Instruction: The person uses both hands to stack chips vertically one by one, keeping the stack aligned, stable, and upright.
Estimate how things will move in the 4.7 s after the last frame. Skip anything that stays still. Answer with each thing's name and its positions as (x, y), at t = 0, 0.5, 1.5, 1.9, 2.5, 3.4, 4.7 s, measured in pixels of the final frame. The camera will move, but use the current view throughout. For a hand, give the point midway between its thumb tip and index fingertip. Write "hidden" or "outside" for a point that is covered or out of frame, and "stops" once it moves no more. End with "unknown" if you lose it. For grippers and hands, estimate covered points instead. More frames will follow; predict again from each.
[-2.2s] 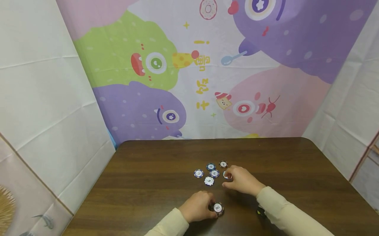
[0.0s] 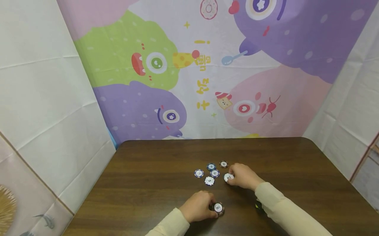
white and blue 10 poker chip: (229, 178) (226, 184) (224, 204) (221, 208) stops
right hand: (226, 176) (223, 182) (220, 200) (218, 204) (216, 204) (215, 200) (208, 176)

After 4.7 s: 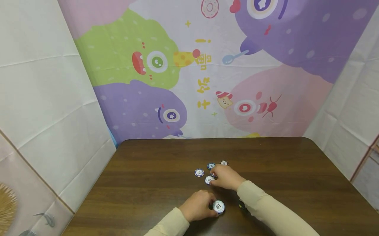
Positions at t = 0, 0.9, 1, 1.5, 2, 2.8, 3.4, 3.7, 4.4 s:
white 5 poker chip: (210, 180) (209, 180) (209, 180) (210, 181) (213, 181) (222, 189) (224, 201) (222, 205) (220, 206)
right hand: (208, 176) (207, 179) (207, 179) (209, 180) (211, 180) (219, 187) (220, 198) (220, 201) (217, 204)

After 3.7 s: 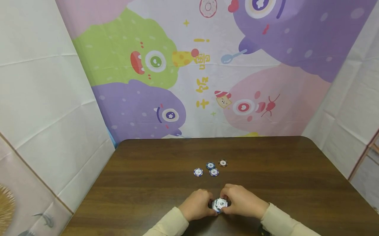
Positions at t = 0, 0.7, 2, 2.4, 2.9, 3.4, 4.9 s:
right hand: (219, 201) (216, 203) (214, 199) (214, 186) (214, 171) (218, 162) (220, 162)

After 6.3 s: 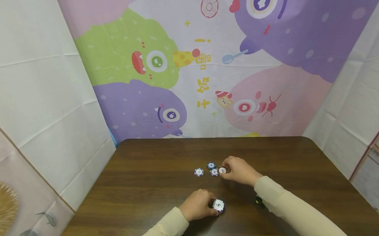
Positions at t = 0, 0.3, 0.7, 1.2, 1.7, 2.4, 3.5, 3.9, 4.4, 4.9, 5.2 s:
dark brown poker chip: (223, 170) (222, 183) (224, 193) (221, 202) (219, 204) stops
right hand: (219, 169) (219, 180) (220, 191) (217, 198) (215, 200) (215, 201) (213, 172) (211, 169) (212, 171) stops

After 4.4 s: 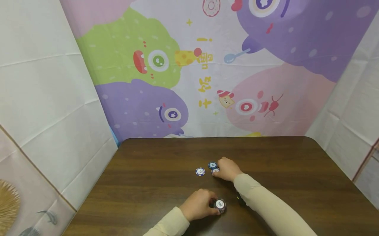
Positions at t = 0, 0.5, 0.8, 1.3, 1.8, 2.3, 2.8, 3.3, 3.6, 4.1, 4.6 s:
purple-rimmed poker chip: (216, 171) (216, 171) (216, 172) (219, 173) (220, 179) (221, 191) (221, 202) stops
right hand: (213, 171) (214, 171) (215, 171) (217, 173) (217, 176) (218, 188) (218, 199) stops

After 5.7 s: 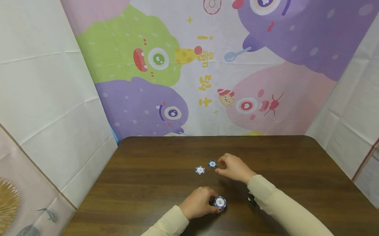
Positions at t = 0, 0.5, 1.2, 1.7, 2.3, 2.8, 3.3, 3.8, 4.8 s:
dark blue poker chip: (213, 164) (213, 164) (213, 163) (213, 163) (215, 166) (220, 167) (221, 176) (221, 193) (220, 202)
right hand: (214, 165) (211, 161) (210, 164) (209, 163) (212, 166) (216, 165) (217, 173) (218, 190) (217, 199)

